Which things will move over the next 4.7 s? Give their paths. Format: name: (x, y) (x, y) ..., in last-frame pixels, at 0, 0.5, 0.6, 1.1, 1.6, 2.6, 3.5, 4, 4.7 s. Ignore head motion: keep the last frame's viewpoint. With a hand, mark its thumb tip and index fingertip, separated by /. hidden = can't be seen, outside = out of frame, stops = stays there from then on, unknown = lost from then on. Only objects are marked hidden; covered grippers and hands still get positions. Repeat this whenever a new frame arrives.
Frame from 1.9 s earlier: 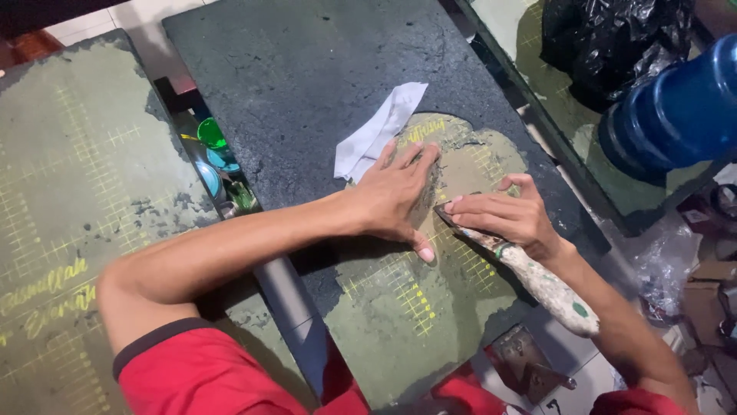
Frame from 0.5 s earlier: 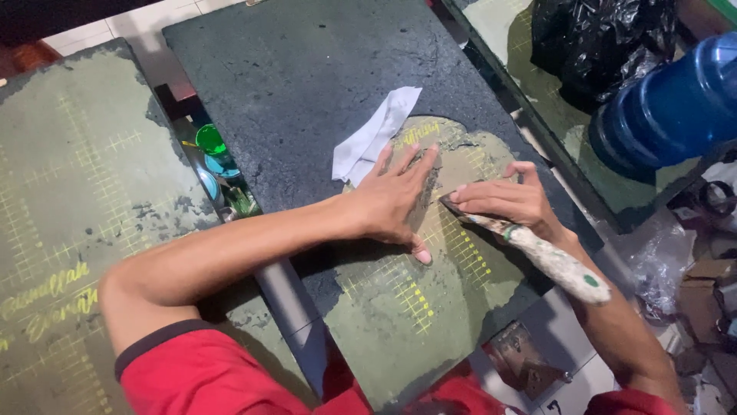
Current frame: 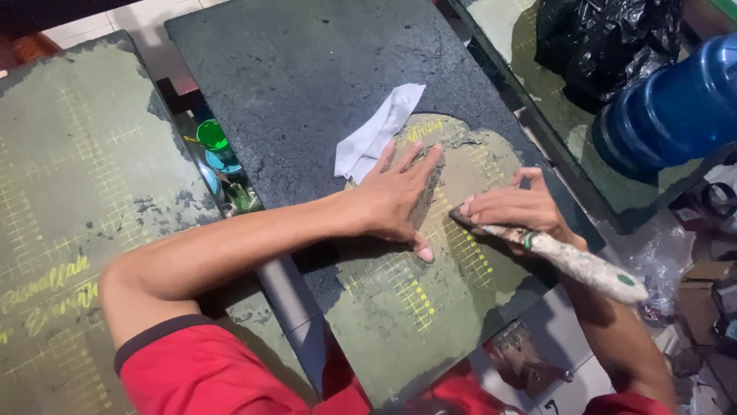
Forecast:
paint scraper with white and green handle: (548, 247) (542, 258) (537, 256) (541, 256) (543, 256) (529, 258) (522, 254) (528, 258) (521, 254)
right hand: (480, 241)/(470, 221) (483, 241)/(469, 227) (477, 236)/(465, 224) (479, 242)/(467, 227) (473, 235)/(467, 226) (472, 241)/(462, 227) (464, 233)/(457, 220) (470, 239)/(460, 226) (463, 235)/(454, 220)

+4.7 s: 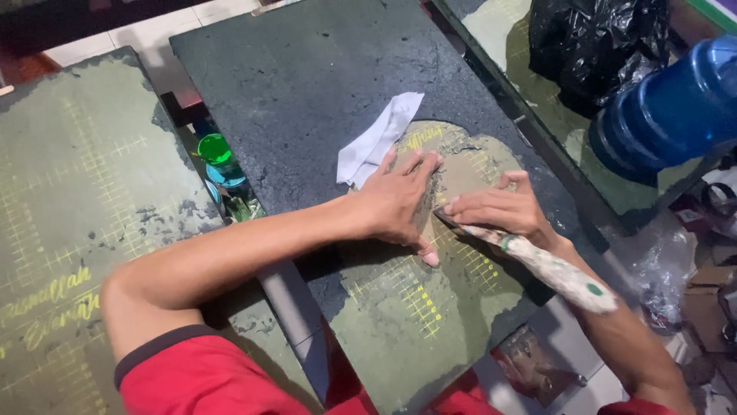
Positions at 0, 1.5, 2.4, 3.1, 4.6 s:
paint scraper with white and green handle: (526, 252) (533, 236) (535, 234) (546, 231) (513, 263)
right hand: (466, 235)/(457, 221) (477, 224)/(461, 212) (475, 220)/(465, 215) (492, 225)/(475, 209) (456, 243)/(450, 226)

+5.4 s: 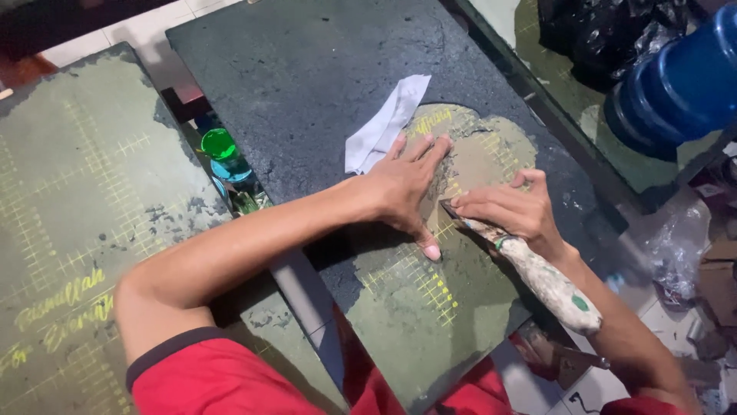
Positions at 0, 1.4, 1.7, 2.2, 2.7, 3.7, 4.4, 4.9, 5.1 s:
paint scraper with white and green handle: (522, 257) (519, 252) (517, 253) (504, 259) (496, 259) (497, 261) (493, 261) stops
left hand: (442, 266)/(446, 142) (432, 238)/(460, 123) (432, 233)/(463, 120) (421, 235)/(460, 115) (422, 235)/(458, 121) stops
right hand: (474, 253)/(464, 214) (471, 248)/(463, 208) (471, 247)/(461, 205) (459, 245)/(452, 214) (446, 238)/(448, 211) (438, 227)/(445, 213) (440, 234)/(448, 212) (438, 236)/(446, 217) (438, 225)/(446, 211)

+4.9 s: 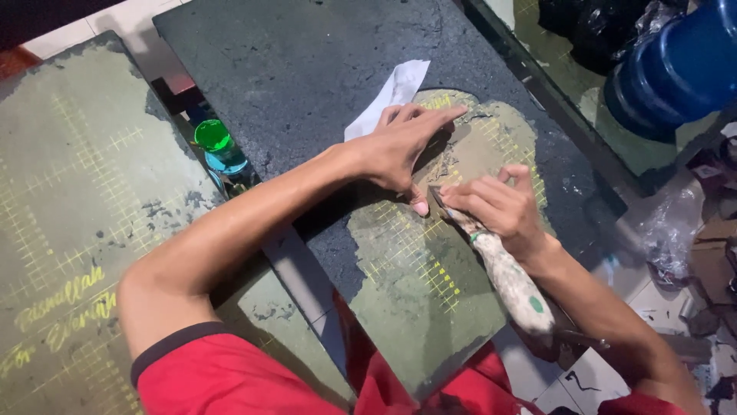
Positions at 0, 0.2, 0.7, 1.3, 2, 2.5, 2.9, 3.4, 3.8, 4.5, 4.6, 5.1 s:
paint scraper with white and green handle: (492, 251) (490, 246) (489, 250) (488, 247) (477, 249) (476, 252) (476, 256) (478, 245) (498, 244) (496, 237) (504, 245) (498, 234)
right hand: (440, 224)/(447, 204) (440, 213)/(447, 199) (441, 215)/(445, 201) (438, 207)/(442, 200) (436, 201)/(441, 197) (438, 206)/(438, 198) (441, 211)/(440, 202) (442, 205)/(444, 192) (456, 205)/(454, 195) (452, 207)/(449, 191) (456, 216)/(453, 199) (451, 214)/(451, 187)

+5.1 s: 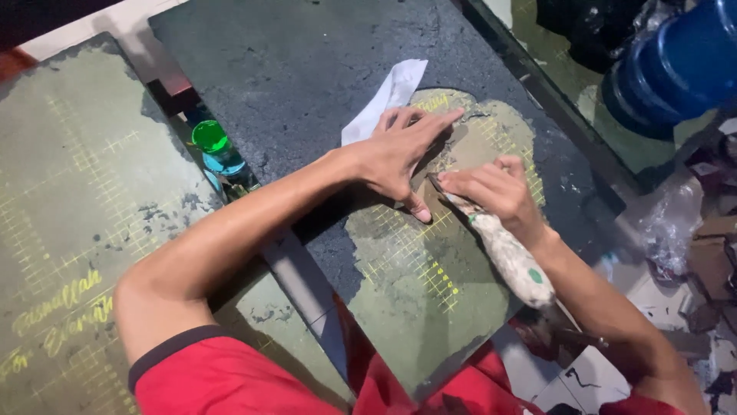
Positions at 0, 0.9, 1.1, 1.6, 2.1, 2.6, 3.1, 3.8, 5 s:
paint scraper with white and green handle: (494, 234) (499, 247) (500, 233) (520, 235) (528, 214) (535, 215) (527, 213) (501, 222) (473, 258)
left hand: (428, 232)/(461, 108) (437, 226)/(457, 109) (438, 225)/(459, 109) (452, 218)/(458, 111) (459, 215)/(461, 114) (460, 218)/(458, 109) (460, 217)/(449, 110) (456, 230)/(451, 109) (414, 231)/(455, 102)
right hand: (447, 214)/(447, 187) (455, 210)/(454, 197) (451, 203)/(452, 190) (472, 223)/(464, 197) (471, 204)/(462, 189) (473, 191)/(467, 185) (464, 196)/(460, 180) (452, 193)/(456, 180) (436, 214)/(435, 207)

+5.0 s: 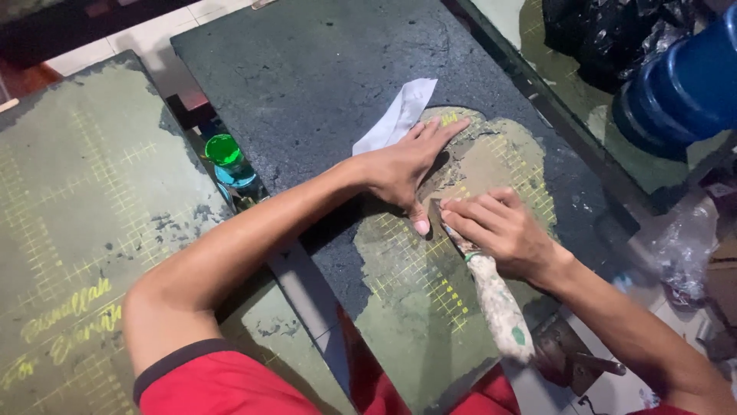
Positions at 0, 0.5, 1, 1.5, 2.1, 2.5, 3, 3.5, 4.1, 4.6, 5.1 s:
paint scraper with white and green handle: (485, 276) (533, 285) (525, 301) (512, 303) (509, 328) (513, 329) (505, 326) (496, 323) (486, 316) (487, 314) (476, 297)
left hand: (424, 246)/(467, 118) (423, 217)/(466, 127) (421, 228)/(468, 136) (417, 242)/(473, 140) (403, 250)/(478, 151) (408, 246)/(478, 149) (446, 216)/(474, 139) (451, 147)/(456, 134) (460, 149)/(467, 130) (467, 156)/(470, 125) (460, 149)/(467, 129)
right hand: (448, 229)/(446, 222) (471, 253)/(457, 243) (463, 271)/(452, 259) (453, 272)/(446, 256) (442, 282)/(430, 278) (440, 284)/(434, 282) (440, 285)/(425, 281) (437, 273)/(420, 270) (433, 270)/(419, 264) (431, 263)/(416, 260) (424, 257)/(412, 255)

